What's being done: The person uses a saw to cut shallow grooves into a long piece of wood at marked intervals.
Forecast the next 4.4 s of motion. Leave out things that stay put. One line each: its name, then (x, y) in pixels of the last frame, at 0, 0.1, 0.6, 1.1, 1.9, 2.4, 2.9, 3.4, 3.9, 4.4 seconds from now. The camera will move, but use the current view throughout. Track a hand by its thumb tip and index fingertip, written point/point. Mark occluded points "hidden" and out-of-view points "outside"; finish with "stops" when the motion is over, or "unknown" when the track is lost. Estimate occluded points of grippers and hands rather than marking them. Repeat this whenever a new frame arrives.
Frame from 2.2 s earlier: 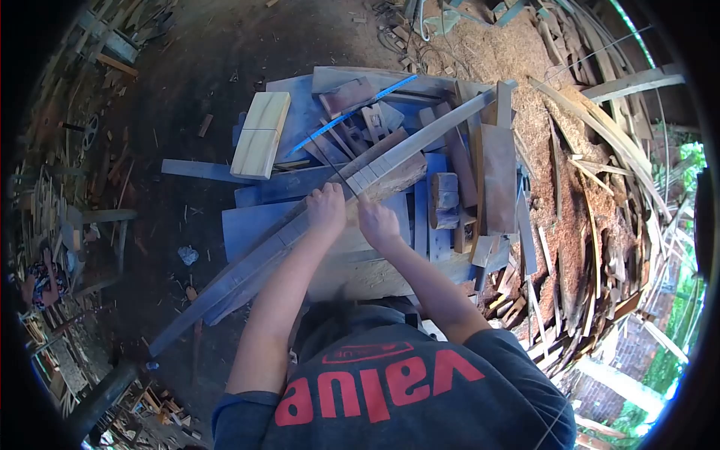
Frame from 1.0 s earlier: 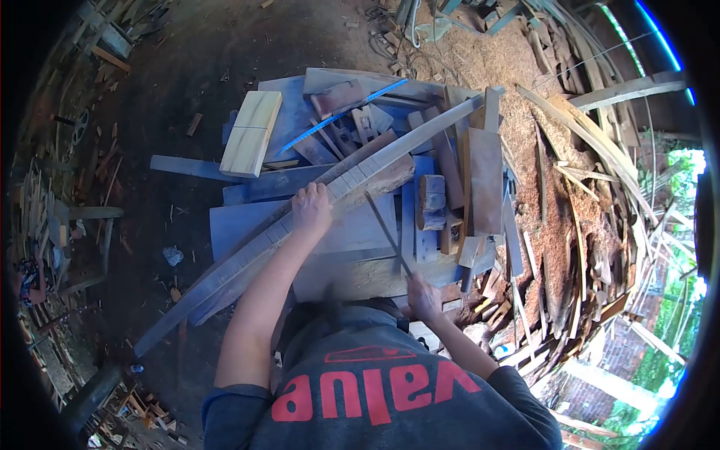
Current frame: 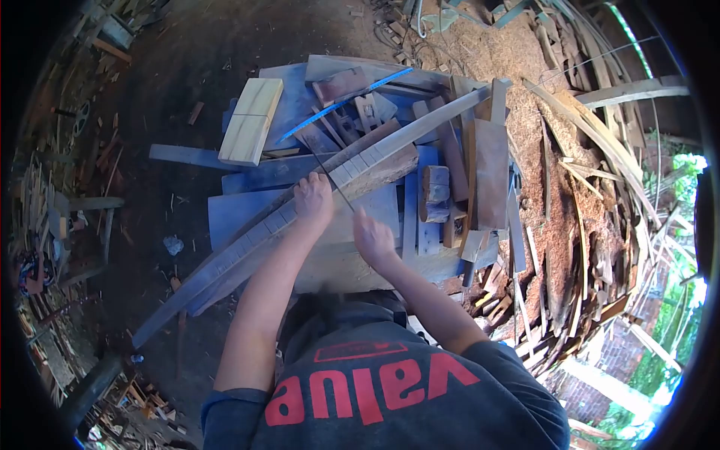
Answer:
thin dark hand saw blade: (331, 178) (320, 166) (321, 165) (334, 183) (359, 214) (332, 193) (317, 171) (310, 162) (326, 182) (325, 180)
left hand: (320, 195)/(319, 185) (320, 193)/(319, 185) (322, 194)/(320, 185) (322, 194)/(318, 181) (320, 205)/(307, 184) (314, 197)/(312, 188) (314, 198)/(312, 189) (314, 203)/(310, 188) (318, 201)/(308, 182) (313, 194)/(304, 192)
right hand: (358, 223)/(361, 220) (343, 200)/(346, 197) (350, 211)/(352, 207) (360, 229)/(364, 226) (381, 261)/(388, 261) (357, 234)/(363, 234) (341, 211)/(345, 209) (337, 207)/(342, 204) (353, 227)/(358, 224) (351, 225)/(357, 224)

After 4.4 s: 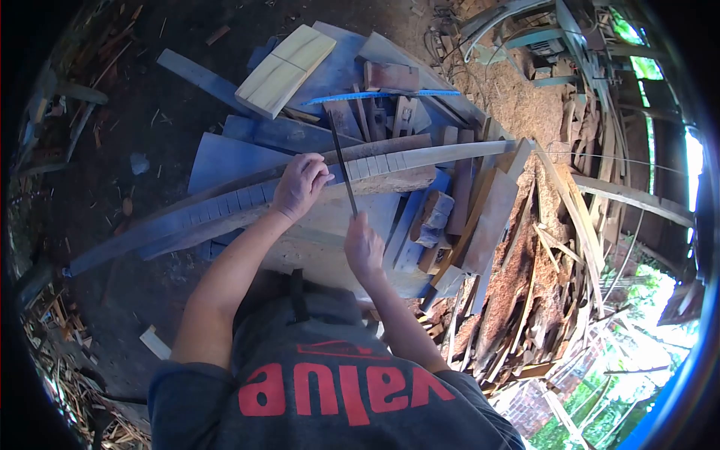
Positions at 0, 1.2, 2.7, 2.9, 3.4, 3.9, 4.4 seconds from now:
thin dark hand saw blade: (343, 166) (344, 165) (339, 174) (335, 157) (349, 177) (343, 185) (312, 184)
left hand: (330, 177)/(321, 171) (328, 189)/(328, 164) (334, 186)/(330, 162) (334, 186)/(331, 160) (335, 185)/(332, 159) (305, 200)/(315, 171) (292, 201)/(292, 174)
right hand: (352, 222)/(359, 224) (349, 218)/(355, 221) (356, 224)/(357, 219) (347, 202)/(349, 197) (354, 218)/(358, 215) (350, 238)/(356, 241) (325, 246)/(330, 246)

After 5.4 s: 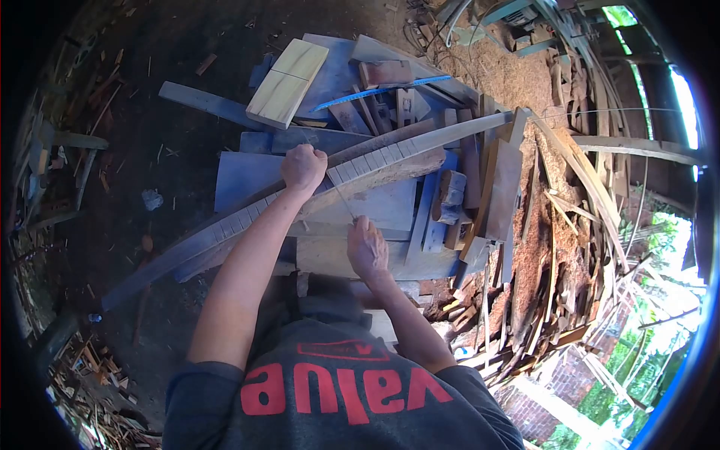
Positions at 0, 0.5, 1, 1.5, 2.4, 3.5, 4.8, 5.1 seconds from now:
thin dark hand saw blade: (339, 189) (335, 181) (329, 170) (320, 154) (332, 178) (370, 220) (347, 189) (339, 170)
left hand: (318, 152)/(310, 159) (322, 153)/(316, 158) (326, 193)/(316, 173) stops
right hand: (349, 226)/(360, 228) (345, 214)/(355, 217) (344, 212)/(349, 215) (337, 198)/(343, 201) (347, 223)/(353, 225) (378, 265)/(380, 267) (359, 228)/(363, 231) (353, 208)/(357, 211)

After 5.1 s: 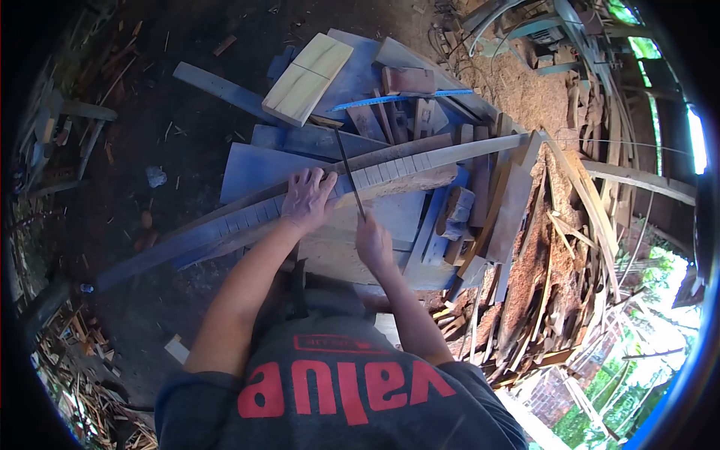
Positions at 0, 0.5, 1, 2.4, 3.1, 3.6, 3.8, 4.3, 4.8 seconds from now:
thin dark hand saw blade: (351, 177) (366, 220) (370, 188) (354, 161) (351, 155) (398, 246) (379, 195) (363, 158) (361, 158)
left hand: (333, 201)/(332, 174) (333, 201)/(333, 175) (347, 198)/(342, 170) (348, 194)/(343, 172) (349, 196)/(343, 171) (351, 195)/(343, 171) (351, 195)/(347, 167) (352, 195)/(350, 165) (355, 192)/(349, 156)
right hand: (361, 217)/(365, 220) (375, 262)/(376, 262) (377, 234)/(382, 237) (365, 204)/(371, 206) (363, 202)/(368, 203) (398, 287)/(400, 288) (385, 240)/(389, 241) (373, 202)/(378, 204) (369, 197)/(375, 199)

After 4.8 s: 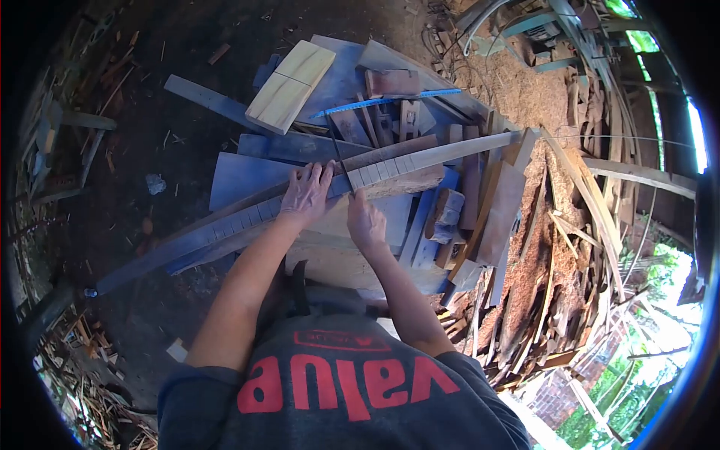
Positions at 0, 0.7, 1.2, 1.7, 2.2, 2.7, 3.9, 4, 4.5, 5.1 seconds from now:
thin dark hand saw blade: (342, 163) (346, 172) (386, 257) (360, 184) (355, 176) (357, 185) (360, 196) (355, 184) (350, 160) (356, 181)
left hand: (336, 198)/(329, 161) (336, 197)/(328, 161) (337, 198)/(329, 162) (350, 194)/(339, 170) (350, 194)/(339, 171) (350, 193)/(339, 169) (343, 177)/(332, 163) stops
right hand: (351, 202)/(357, 204) (358, 213)/(363, 215) (391, 293)/(395, 295) (369, 227)/(376, 230) (365, 216)/(371, 220) (368, 225)/(374, 227) (364, 222)/(370, 224) (366, 227)/(371, 229) (359, 201)/(365, 203) (369, 225)/(375, 224)

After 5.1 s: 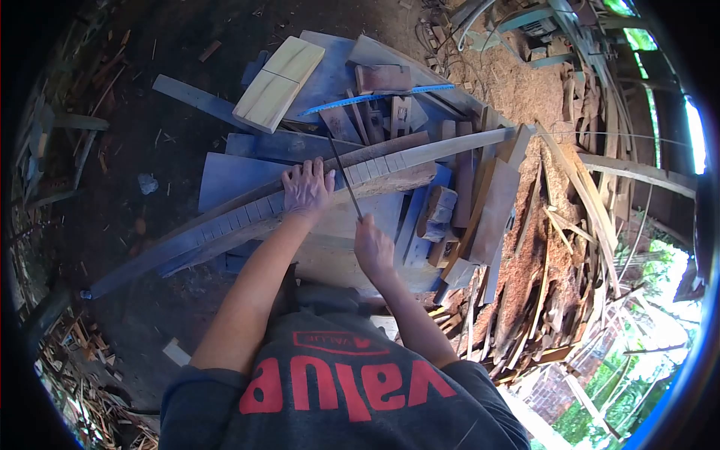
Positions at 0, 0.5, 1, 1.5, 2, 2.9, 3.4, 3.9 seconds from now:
thin dark hand saw blade: (345, 180) (346, 179) (335, 155) (338, 162) (347, 182) (351, 194) (346, 177) (336, 153)
right hand: (359, 225)/(365, 224) (359, 225)/(366, 228) (350, 199)/(356, 201) (349, 200)/(357, 203) (357, 224)/(365, 227) (362, 233)/(368, 235) (356, 222)/(362, 224) (348, 198)/(355, 201)

